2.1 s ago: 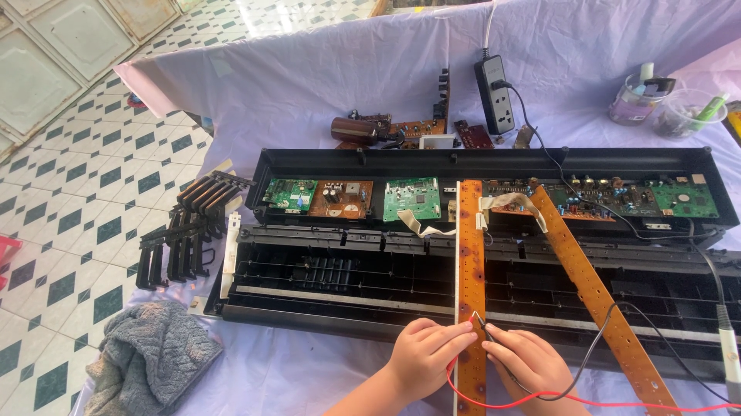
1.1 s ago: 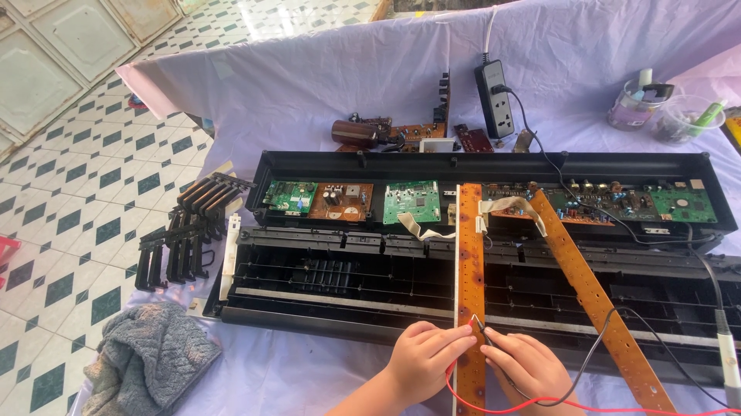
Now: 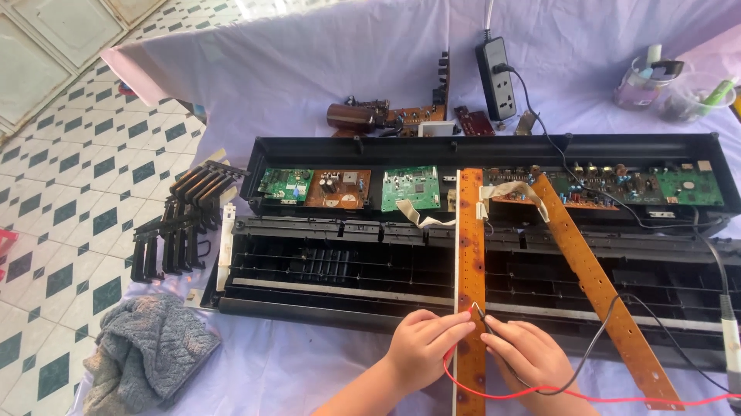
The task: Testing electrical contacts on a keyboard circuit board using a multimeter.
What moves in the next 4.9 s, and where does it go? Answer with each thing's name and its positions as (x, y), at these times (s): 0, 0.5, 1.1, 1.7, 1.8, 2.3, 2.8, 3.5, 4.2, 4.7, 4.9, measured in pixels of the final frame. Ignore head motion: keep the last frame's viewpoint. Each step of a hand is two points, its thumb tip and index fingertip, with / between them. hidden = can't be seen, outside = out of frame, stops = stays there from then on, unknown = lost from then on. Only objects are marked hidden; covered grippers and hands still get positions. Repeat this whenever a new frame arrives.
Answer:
red multimeter probe: (460, 325) (460, 320) (463, 314) (464, 316) (464, 315) (465, 319) (465, 318) (456, 304) (456, 270) (462, 260) (466, 261)
black multimeter probe: (492, 333) (494, 328) (495, 324) (491, 324) (492, 324) (490, 324) (490, 325) (490, 320) (512, 279) (491, 268) (495, 266)
left hand: (448, 327)/(471, 326) (455, 323)/(470, 322) (459, 320)/(471, 316) (457, 324)/(473, 319) (456, 325)/(473, 319) (457, 326)/(473, 320) (461, 339)/(472, 319) (457, 305)/(471, 302) (455, 276)/(468, 277) (459, 261)/(466, 262) (460, 268)/(467, 267)
right hand: (493, 348)/(485, 334) (497, 343)/(488, 332) (497, 337)/(485, 328) (494, 337)/(483, 329) (494, 337)/(482, 329) (494, 339)/(481, 330) (490, 336)/(482, 329) (482, 332)/(478, 318) (525, 277)/(504, 273) (490, 281)/(482, 271) (492, 276)/(484, 266)

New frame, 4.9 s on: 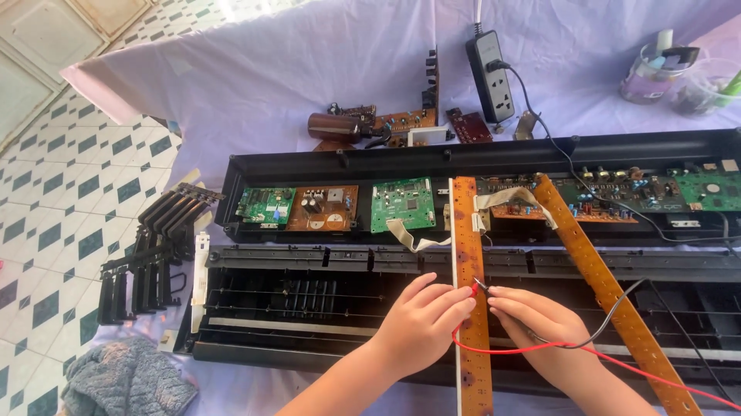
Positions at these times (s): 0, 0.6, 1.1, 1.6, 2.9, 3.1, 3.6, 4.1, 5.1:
left hand: (461, 307)/(470, 307) (460, 312)/(469, 297) (466, 318)/(472, 298) (464, 315)/(469, 297) (463, 315)/(468, 296) (464, 316)/(469, 297) (463, 316)/(468, 297) (464, 315)/(468, 296) (463, 309)/(466, 291)
right hand: (498, 315)/(489, 304) (497, 315)/(487, 301) (501, 311)/(492, 283) (498, 311)/(492, 281) (497, 310)/(491, 281) (497, 311)/(491, 281) (497, 312)/(491, 282) (497, 312)/(490, 281) (500, 310)/(496, 291)

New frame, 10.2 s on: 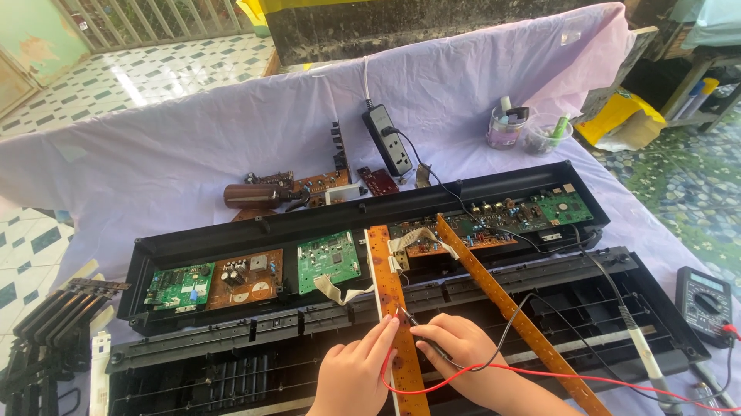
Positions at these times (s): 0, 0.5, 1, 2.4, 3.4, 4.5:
left hand: (390, 350)/(393, 322) (379, 351)/(394, 328) (380, 342)/(392, 320) (378, 344)/(393, 317) (373, 348)/(395, 316) (372, 340)/(390, 310)

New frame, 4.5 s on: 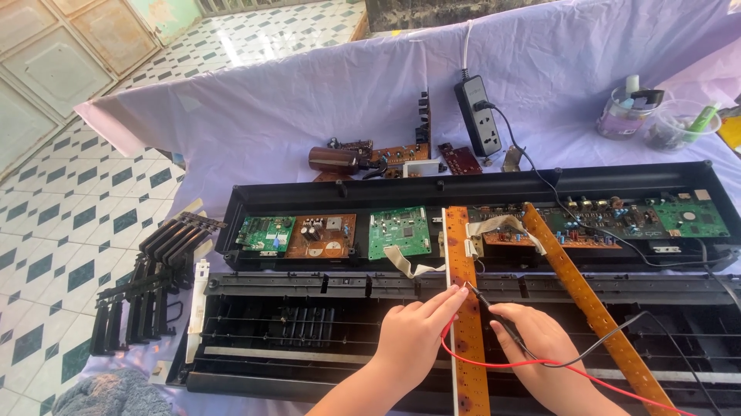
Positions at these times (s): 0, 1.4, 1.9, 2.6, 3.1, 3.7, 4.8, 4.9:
red multimeter probe: (456, 303) (445, 269) (462, 292) (465, 290) (455, 283) stops
left hand: (438, 317)/(462, 292) (447, 276)/(452, 272) (463, 297)/(470, 293) (457, 294)/(463, 291) (453, 290)/(457, 279) stops

